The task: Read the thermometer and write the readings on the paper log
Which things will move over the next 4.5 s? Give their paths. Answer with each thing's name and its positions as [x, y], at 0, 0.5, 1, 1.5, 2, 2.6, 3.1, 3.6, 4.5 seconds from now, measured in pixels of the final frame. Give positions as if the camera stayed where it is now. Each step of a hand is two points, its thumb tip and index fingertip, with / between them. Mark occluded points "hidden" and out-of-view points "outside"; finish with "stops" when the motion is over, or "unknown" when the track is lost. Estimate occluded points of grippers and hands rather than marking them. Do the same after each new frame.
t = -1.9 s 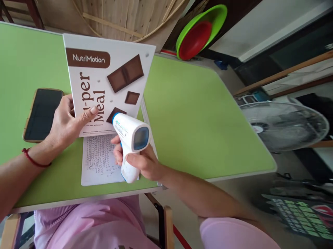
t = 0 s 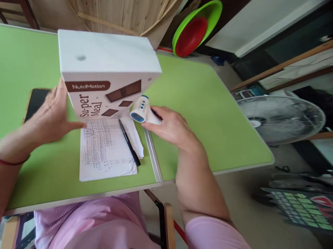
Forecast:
white and blue infrared thermometer: [144, 113] [140, 113] [140, 112] [148, 120] stops
black pen: [130, 143] [130, 143] [130, 143] [134, 139] [179, 150] [157, 143] [167, 148] stops
left hand: [91, 127]/[72, 81] [63, 131]/[54, 86] unknown
right hand: [143, 124]/[145, 115] [139, 123]/[140, 115] [140, 121]/[142, 114] [128, 132]/[123, 127] [151, 139]/[148, 127] [124, 139]/[123, 137] [120, 142]/[122, 145] [118, 142]/[121, 147] [119, 140]/[124, 146]

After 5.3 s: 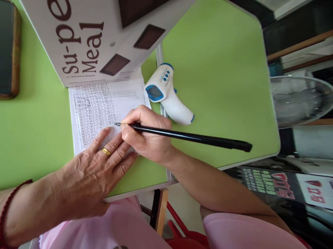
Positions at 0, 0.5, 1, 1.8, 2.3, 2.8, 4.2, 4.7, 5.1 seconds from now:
white NutriMotion Super Meal box: [104, 33] [104, 33] [104, 33] [104, 33] [104, 33] outside outside outside outside
white and blue infrared thermometer: [168, 93] [168, 93] [168, 93] [168, 93] [168, 93] [168, 93] [142, 119] [139, 118] [151, 124]
black pen: [185, 136] [185, 133] [187, 132] [182, 134] [184, 127] [132, 132] stops
left hand: [115, 199]/[139, 154] [115, 201]/[137, 154] [114, 202]/[138, 154] [115, 201]/[137, 153] [132, 200]/[121, 163] [92, 84]/outside [83, 83]/[65, 48] [82, 84]/[66, 49] [83, 86]/[64, 45]
right hand: [122, 125]/[126, 133] [125, 123]/[129, 129] [126, 123]/[130, 129] [124, 124]/[128, 130] [127, 116]/[129, 118] [145, 99]/[127, 96] [127, 144]/[127, 141] [126, 146]/[125, 140] [131, 157]/[130, 142]

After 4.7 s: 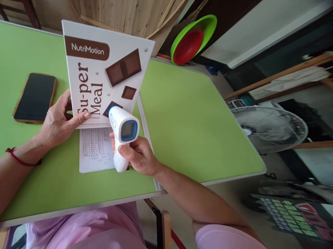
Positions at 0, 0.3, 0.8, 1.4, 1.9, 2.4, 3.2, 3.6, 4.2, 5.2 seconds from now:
white NutriMotion Super Meal box: [105, 75] [105, 74] [104, 76] [103, 64] [107, 84] stops
white and blue infrared thermometer: [123, 133] [128, 135] [138, 131] [149, 121] [139, 118] [140, 123] stops
black pen: [122, 144] [122, 144] [122, 144] [122, 144] [122, 144] [124, 143] [147, 147] stops
left hand: [93, 115]/[85, 98] [93, 116]/[85, 97] [91, 114]/[86, 99] [88, 110]/[76, 85] [102, 149]/[100, 135] [96, 164]/[101, 135] [101, 144]/[105, 137] [100, 144]/[104, 138] [103, 164]/[100, 167] [100, 174]/[106, 166]
right hand: [116, 150]/[118, 150] [119, 155]/[121, 150] [126, 154]/[126, 144] [133, 139]/[134, 135] [134, 129]/[141, 126] [121, 140]/[119, 132] [119, 144]/[117, 141] [116, 145]/[116, 145] stops

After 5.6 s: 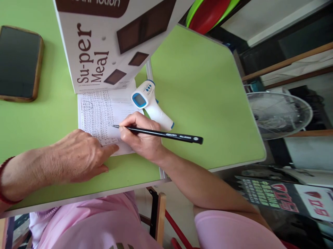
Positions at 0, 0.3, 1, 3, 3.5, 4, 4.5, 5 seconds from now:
white NutriMotion Super Meal box: [111, 38] [111, 38] [111, 38] hidden [127, 20] [128, 18] [126, 14] [126, 14]
white and blue infrared thermometer: [150, 104] [150, 104] [150, 104] [153, 89] [148, 108] [134, 116] [135, 112] [138, 112]
black pen: [159, 134] [162, 131] [162, 130] [117, 141] stops
right hand: [120, 128]/[122, 131] [123, 126]/[124, 130] [124, 125]/[125, 130] [142, 107]/[145, 100] [134, 137]/[130, 124] [120, 139]/[123, 130] [119, 137]/[123, 127] [123, 134]/[126, 126]

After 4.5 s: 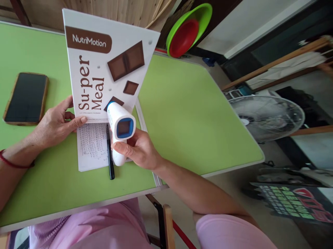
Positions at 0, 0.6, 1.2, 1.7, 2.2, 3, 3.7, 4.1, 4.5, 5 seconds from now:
white NutriMotion Super Meal box: [107, 66] [107, 66] [107, 66] [106, 70] [109, 74] [104, 66] [96, 72] stops
white and blue infrared thermometer: [121, 129] [123, 128] [122, 129] [150, 116] [166, 103] [133, 114] [135, 119] stops
black pen: [110, 153] [110, 153] [110, 153] [110, 153] [110, 153] [110, 153] [110, 153] [153, 137] [156, 142] [145, 141]
left hand: [90, 120]/[87, 102] [89, 119]/[87, 104] [89, 120]/[87, 103] [89, 120]/[84, 101] [93, 121]/[84, 99] [86, 109]/[73, 92] [111, 173]/[113, 183] [100, 173]/[115, 168] [107, 174]/[114, 168] [107, 175]/[113, 165]
right hand: [110, 149]/[115, 140] [113, 146]/[117, 140] [112, 148]/[117, 141] [130, 131]/[133, 124] [145, 118]/[145, 113] [129, 125]/[136, 119] [121, 136]/[111, 130] [135, 145]/[140, 129] [125, 136]/[120, 133] [115, 140]/[119, 144]

